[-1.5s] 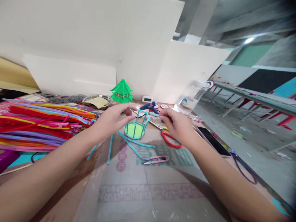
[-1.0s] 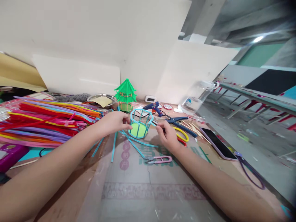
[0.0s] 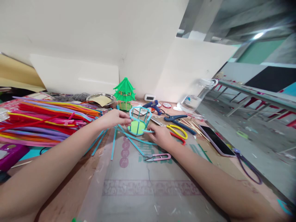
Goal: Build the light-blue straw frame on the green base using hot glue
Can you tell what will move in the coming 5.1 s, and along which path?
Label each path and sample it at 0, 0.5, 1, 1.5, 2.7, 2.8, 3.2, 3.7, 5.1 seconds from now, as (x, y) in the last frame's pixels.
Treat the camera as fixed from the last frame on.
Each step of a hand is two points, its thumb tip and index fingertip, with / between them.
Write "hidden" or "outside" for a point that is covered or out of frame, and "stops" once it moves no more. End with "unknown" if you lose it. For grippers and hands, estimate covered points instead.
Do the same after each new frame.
short light-blue straw piece: (148, 131) (149, 130) (154, 126) (146, 121) (149, 111) (148, 113) (145, 118) (145, 119) (144, 120)
left hand: (133, 122)/(131, 124) (130, 117)/(127, 120) (130, 106)/(127, 108) (144, 120)/(142, 123) (142, 121)/(143, 114) (142, 118)/(143, 111) (142, 117)/(139, 118) (139, 119)/(141, 118) (140, 118)/(137, 122)
right hand: (146, 132)/(147, 130) (147, 130)/(145, 131) (150, 129)/(149, 126) (153, 124)/(146, 118) (154, 117)/(150, 113) (153, 118)/(148, 112) (152, 119)/(147, 117) (153, 118)/(148, 119) (153, 118)/(149, 119)

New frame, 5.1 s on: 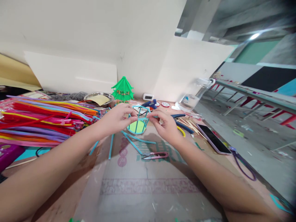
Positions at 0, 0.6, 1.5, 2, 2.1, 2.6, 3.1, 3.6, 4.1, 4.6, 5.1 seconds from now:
short light-blue straw piece: (142, 119) (143, 119) (144, 114) (144, 117) (143, 117) (144, 113) (147, 108) (144, 116) (142, 119) stops
left hand: (138, 117)/(135, 121) (140, 119)/(137, 123) (140, 113)/(143, 109) (137, 117)/(137, 118) (137, 118)/(136, 119) (133, 112)/(132, 114) (131, 110)/(130, 112) (137, 116)/(137, 118) (138, 119)/(137, 120) (138, 119)/(137, 120) (135, 118)/(137, 117)
right hand: (151, 117)/(147, 118) (150, 117)/(147, 117) (148, 119)/(144, 121) (152, 116)/(149, 116) (152, 117)/(148, 117) (153, 115)/(153, 117) (168, 105)/(164, 100) (153, 118)/(149, 117) (149, 120)/(146, 120) stops

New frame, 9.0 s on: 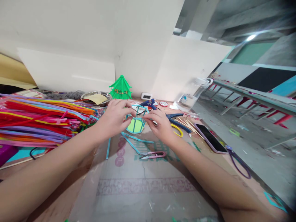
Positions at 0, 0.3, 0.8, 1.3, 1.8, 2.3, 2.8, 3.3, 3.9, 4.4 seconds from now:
short light-blue straw piece: (138, 118) (138, 118) (138, 119) (139, 119) (140, 119) (141, 118) (141, 119) (141, 119) (145, 118) (149, 119)
left hand: (130, 116)/(135, 117) (131, 117)/(135, 117) (131, 117)/(134, 117) (132, 118)/(136, 118) (136, 120)/(137, 117) (137, 119)/(135, 119) (136, 120)/(135, 119) (136, 120)/(135, 119) (143, 124)/(146, 119) (150, 125)/(153, 121)
right hand: (145, 119)/(142, 119) (145, 119)/(142, 120) (146, 119)/(142, 120) (145, 119)/(142, 119) (144, 119)/(142, 119) (148, 118)/(145, 119) (147, 119)/(145, 120) (146, 119)/(145, 120) (148, 118)/(148, 119) (152, 117)/(151, 119)

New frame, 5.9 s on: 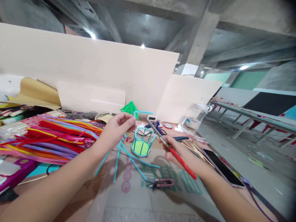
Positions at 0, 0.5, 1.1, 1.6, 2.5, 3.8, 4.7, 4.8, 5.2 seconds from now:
short light-blue straw piece: (142, 113) (147, 135) (147, 134) (132, 120) (137, 126) hidden hidden hidden hidden
red-handled scissors: (169, 148) (161, 155) (166, 150) (174, 146) (169, 156) stops
dark-blue hot glue gun: (155, 126) (155, 126) (155, 126) (155, 126) (153, 126) (165, 140) (163, 142) stops
left hand: (139, 119)/(135, 122) (148, 139)/(143, 141) (146, 134)/(141, 137) (133, 123)/(131, 125) (136, 126)/(135, 129) (138, 133)/(137, 135) (138, 135)/(138, 136) stops
right hand: (163, 153)/(161, 145) (161, 162)/(154, 155) (156, 150)/(159, 146) (174, 150)/(173, 145) (156, 130)/(157, 126) (164, 145)/(161, 151) unknown

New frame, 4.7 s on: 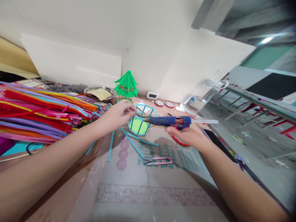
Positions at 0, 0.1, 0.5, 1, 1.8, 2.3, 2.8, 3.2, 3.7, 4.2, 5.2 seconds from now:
dark-blue hot glue gun: hidden hidden hidden hidden hidden hidden hidden hidden (205, 117) hidden (192, 118)

